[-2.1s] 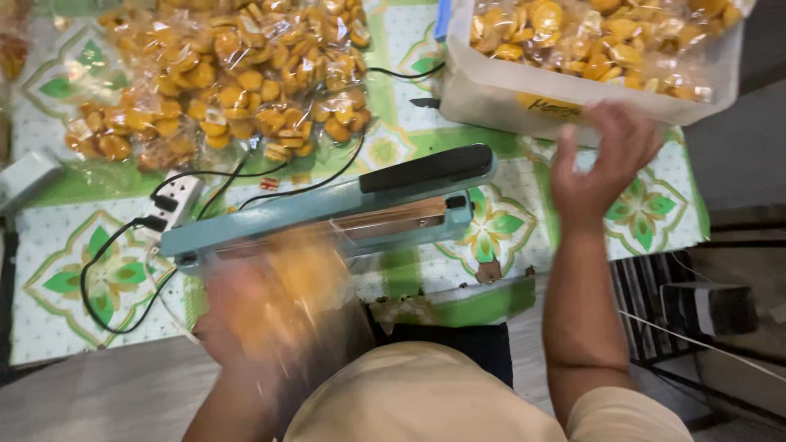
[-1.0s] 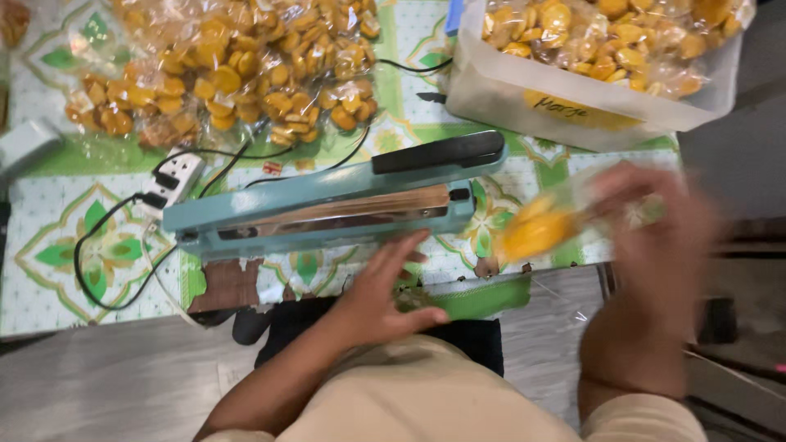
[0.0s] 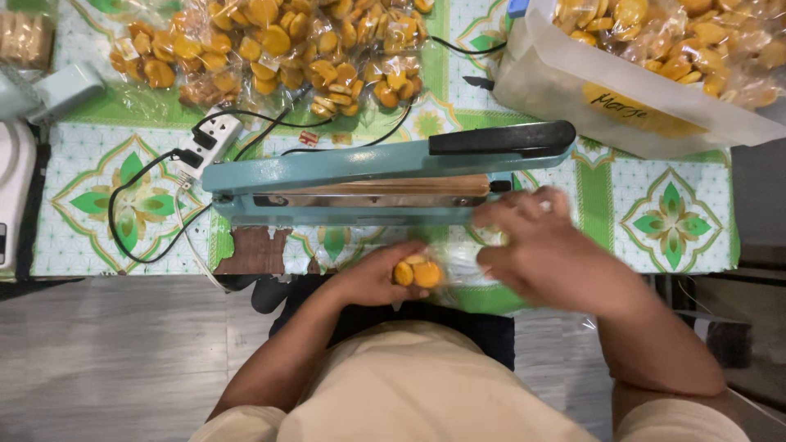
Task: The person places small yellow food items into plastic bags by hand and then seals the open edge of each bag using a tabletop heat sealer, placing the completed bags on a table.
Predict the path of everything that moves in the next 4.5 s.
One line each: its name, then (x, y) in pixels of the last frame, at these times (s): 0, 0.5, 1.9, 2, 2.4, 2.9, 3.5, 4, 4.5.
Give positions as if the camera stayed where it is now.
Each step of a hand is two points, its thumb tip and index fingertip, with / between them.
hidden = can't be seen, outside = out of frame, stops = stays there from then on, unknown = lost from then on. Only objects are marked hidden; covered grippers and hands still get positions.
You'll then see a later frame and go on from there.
clear bag of yellow biscuits: (420, 271) (412, 262) (409, 255) (411, 266) (414, 248) (407, 232) (403, 230) (408, 234) (411, 236)
teal heat sealer with black handle: (378, 179) (378, 179) (378, 179) (378, 179) (378, 179) (378, 179) (372, 192) (381, 192) (382, 195)
left hand: (424, 297)/(429, 250) (424, 286)/(426, 241) (390, 248)/(397, 237) (385, 249)/(396, 242) (412, 253)/(418, 236) (405, 239)/(410, 229) (398, 245)/(385, 224) (414, 254)/(405, 212) (410, 256)/(409, 215)
right hand: (490, 277)/(480, 266) (454, 295)/(431, 262) (429, 258)/(429, 248) (436, 257)/(434, 248) (434, 202)/(437, 195) (559, 138)/(565, 111) (494, 179)/(498, 176) (494, 177)/(499, 177) (496, 174)/(502, 182)

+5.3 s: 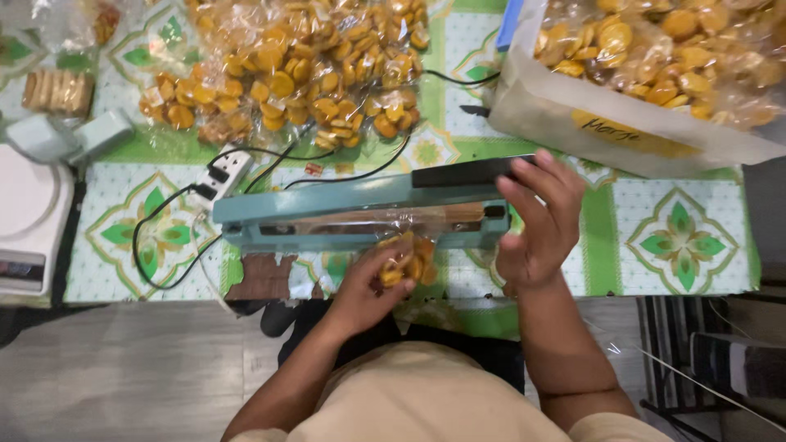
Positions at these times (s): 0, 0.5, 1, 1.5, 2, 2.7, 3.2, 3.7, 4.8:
clear bag of yellow biscuits: hidden hidden (719, 93) (684, 159) (554, 218) (422, 278) (423, 256) (416, 266) (417, 256)
left hand: (413, 283)/(406, 241) (346, 229)/(318, 186) (362, 257)/(350, 224) (431, 317)/(431, 257) (435, 333)/(446, 297) (429, 299)/(432, 257) (429, 279)/(420, 242) (431, 294)/(431, 258) (404, 251)/(424, 262)
right hand: (512, 240)/(511, 185) (701, 134)/(737, 108) (772, 97)/(776, 85) (750, 192)/(733, 176) (422, 331)/(403, 317) (466, 297)/(459, 278) (414, 290)/(406, 276) (447, 266)/(447, 235) (493, 193)/(495, 192)

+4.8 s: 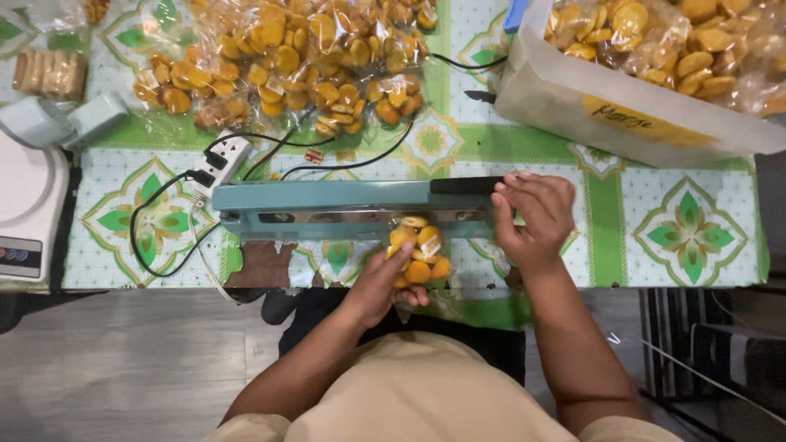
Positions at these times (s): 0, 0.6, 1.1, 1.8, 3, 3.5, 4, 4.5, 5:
clear bag of yellow biscuits: hidden hidden hidden hidden (778, 77) (462, 292) (427, 261) (431, 265) (424, 278)
left hand: (405, 246)/(424, 258) (410, 256)/(421, 251) (410, 255)/(418, 252) (407, 250)/(414, 248) (373, 256)/(361, 229) (452, 327)/(457, 258) (442, 277)/(433, 235) (432, 281)/(426, 241) (425, 295)/(431, 254)
right hand: (498, 189)/(500, 188) (497, 192)/(497, 192) (496, 189)/(497, 190) (499, 196)/(500, 183) outside (507, 309)/(484, 290) (456, 306)/(457, 263) (418, 292)/(423, 284) (456, 316)/(442, 289)

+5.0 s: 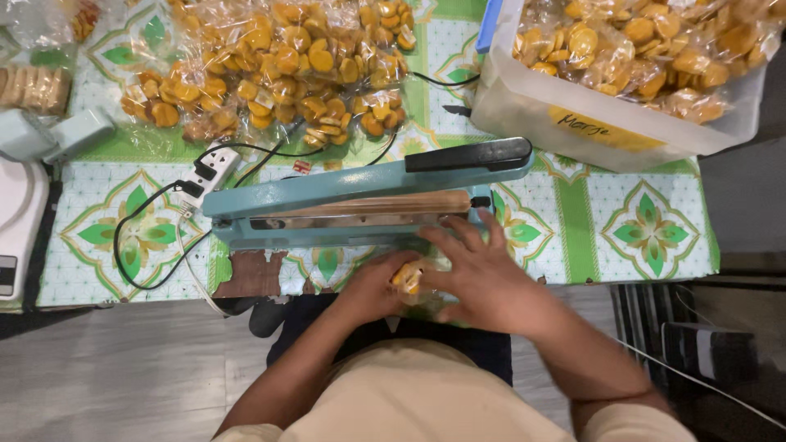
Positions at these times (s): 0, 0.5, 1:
left hand: (411, 297)/(416, 255) (393, 296)/(408, 261) (409, 302)/(413, 262)
right hand: (443, 312)/(428, 286) (463, 294)/(462, 286) (400, 305)/(399, 289)

